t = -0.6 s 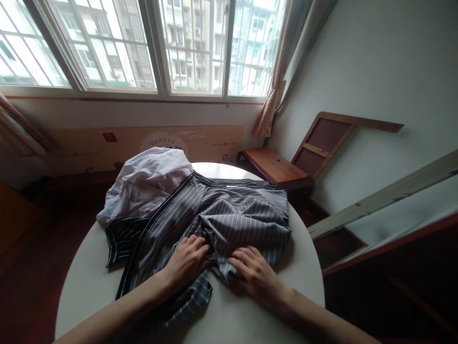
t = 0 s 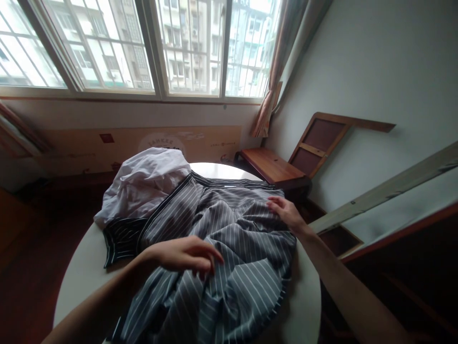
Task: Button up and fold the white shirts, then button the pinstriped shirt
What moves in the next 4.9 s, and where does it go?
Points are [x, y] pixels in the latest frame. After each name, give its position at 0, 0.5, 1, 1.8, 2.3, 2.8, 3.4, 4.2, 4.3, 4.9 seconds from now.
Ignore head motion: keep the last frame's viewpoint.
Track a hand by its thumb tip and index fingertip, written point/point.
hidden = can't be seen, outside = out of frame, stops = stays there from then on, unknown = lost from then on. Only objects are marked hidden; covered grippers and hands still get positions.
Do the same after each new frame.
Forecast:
black pinstriped shirt: [218, 248] [219, 250] [222, 250] [220, 252] [220, 254] [224, 247] [222, 257] [214, 257] [214, 255] [206, 257]
left hand: [211, 264]/[224, 262] [220, 226]/[214, 210] [237, 210]/[231, 197] [222, 189]/[223, 187] [224, 181]/[223, 175] [215, 164]/[213, 160] [239, 231]/[239, 213] [209, 229]/[212, 239] [209, 235]/[212, 246] [158, 216]/[160, 213]
right hand: [271, 206]/[268, 203] [240, 202]/[235, 198] [247, 199]/[249, 191] [262, 206]/[265, 194] [261, 207]/[261, 205] [291, 167]/[285, 168] [278, 231]/[268, 217] [234, 248]/[224, 218] [240, 262]/[228, 225] [247, 253]/[237, 232]

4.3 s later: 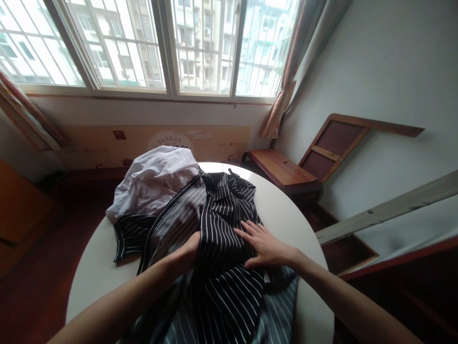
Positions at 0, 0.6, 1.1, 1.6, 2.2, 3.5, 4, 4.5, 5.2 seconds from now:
black pinstriped shirt: [220, 258] [213, 259] [222, 258] [215, 256] [225, 252] [228, 244] [228, 248] [227, 254] [229, 253]
left hand: [216, 237]/[219, 248] [167, 214]/[169, 212] [221, 288]/[217, 261] outside/[246, 300] [215, 213]/[214, 202] [207, 165]/[207, 166] [194, 170]/[194, 164] unknown
right hand: [247, 267]/[235, 228] [255, 259]/[245, 236] [229, 229]/[229, 213] [220, 240]/[212, 226] [242, 204]/[246, 190] [271, 171]/[270, 171] [272, 176]/[269, 173] [270, 185]/[266, 178] [278, 191]/[279, 188]

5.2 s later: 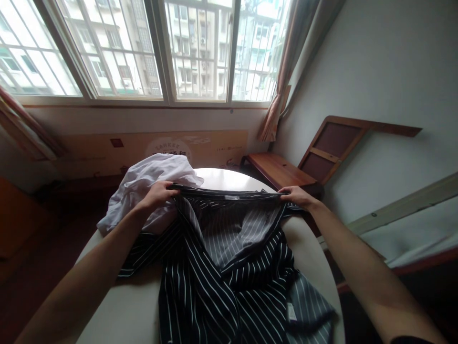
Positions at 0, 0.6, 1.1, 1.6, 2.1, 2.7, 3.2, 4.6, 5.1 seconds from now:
black pinstriped shirt: [228, 268] [226, 259] [226, 260] [222, 267] [224, 264] [223, 265] [224, 264] [225, 259] [226, 256]
left hand: [182, 194]/[180, 192] [221, 177]/[218, 173] [216, 280]/[219, 243] [203, 319]/[219, 273] outside [219, 223]/[210, 207] [218, 202]/[221, 199] [221, 197]/[219, 193] [221, 195]/[222, 193]
right hand: [277, 198]/[278, 194] [233, 173]/[234, 169] [245, 327]/[231, 269] [238, 317]/[227, 278] [270, 323]/[271, 316] [227, 209]/[229, 197] [224, 201]/[227, 195] [227, 195]/[227, 195] [228, 194]/[227, 193]

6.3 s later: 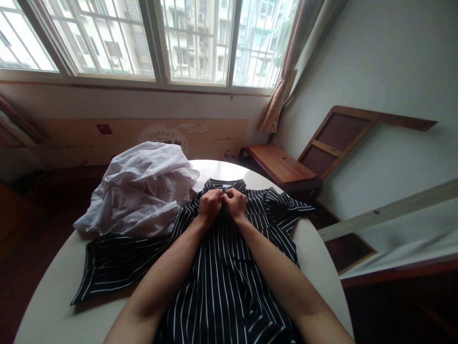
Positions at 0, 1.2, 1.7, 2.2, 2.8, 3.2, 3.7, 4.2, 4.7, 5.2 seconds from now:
black pinstriped shirt: [225, 260] [224, 260] [224, 259] [224, 259] [225, 259] [225, 260] [224, 260] [227, 257] [231, 250] [224, 258]
left hand: [220, 196]/[222, 198] [217, 192]/[219, 190] [219, 193]/[221, 193] [218, 193]/[221, 194] [221, 193]/[223, 192] [218, 189]/[220, 191] [219, 193]/[218, 190] [214, 183]/[210, 181] [219, 166]/[208, 160] [223, 219]/[216, 198]
right hand: [225, 194]/[224, 195] [228, 188]/[228, 191] [224, 192]/[223, 191] [226, 194]/[221, 192] [225, 194]/[223, 193] [224, 193]/[221, 194] [234, 184]/[234, 184] [237, 184]/[239, 185] [244, 164]/[249, 163] [234, 216]/[238, 198]

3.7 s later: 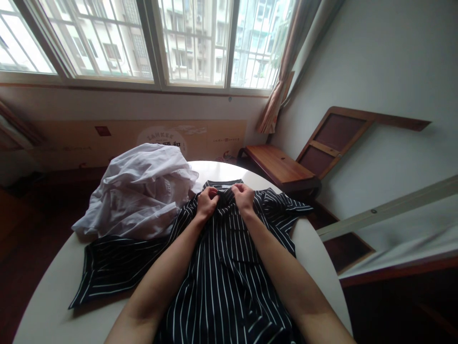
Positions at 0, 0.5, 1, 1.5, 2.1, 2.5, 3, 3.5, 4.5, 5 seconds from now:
black pinstriped shirt: [223, 262] [227, 259] [230, 252] [223, 259] [224, 274] [224, 277] [224, 274] stops
left hand: [218, 195]/[217, 191] [214, 184]/[210, 183] [218, 168]/[207, 162] [222, 220]/[215, 200] [226, 231]/[223, 211] [215, 214]/[217, 211] [223, 212]/[222, 212] [224, 207]/[222, 209] stops
right hand: [233, 185]/[233, 186] [236, 185]/[238, 186] [243, 165]/[248, 164] [234, 218]/[237, 200] [228, 237]/[226, 213] [226, 211]/[231, 211] [227, 215]/[228, 215] [233, 206]/[229, 205] [227, 209]/[226, 206] [227, 210]/[225, 205]

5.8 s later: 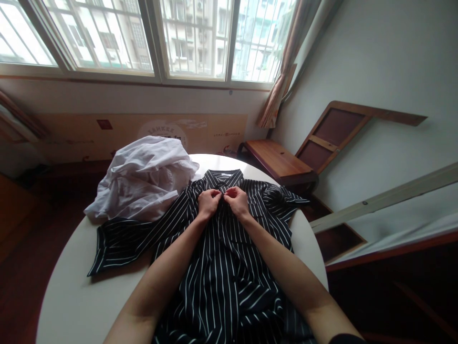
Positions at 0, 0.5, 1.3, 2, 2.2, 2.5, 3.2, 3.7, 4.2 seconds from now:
left hand: [220, 194]/[221, 194] [221, 192]/[222, 194] [216, 196]/[218, 189] [220, 201]/[221, 191] [223, 226]/[219, 207] [220, 233]/[217, 210] [213, 213]/[216, 211] [223, 211]/[221, 211] [221, 208]/[222, 208]
right hand: [224, 195]/[226, 192] [224, 196]/[225, 193] [228, 197]/[232, 188] [235, 192]/[235, 182] [227, 216]/[225, 202] [234, 224]/[230, 213] [225, 210]/[224, 211] [226, 210]/[227, 206] [228, 206]/[227, 205]

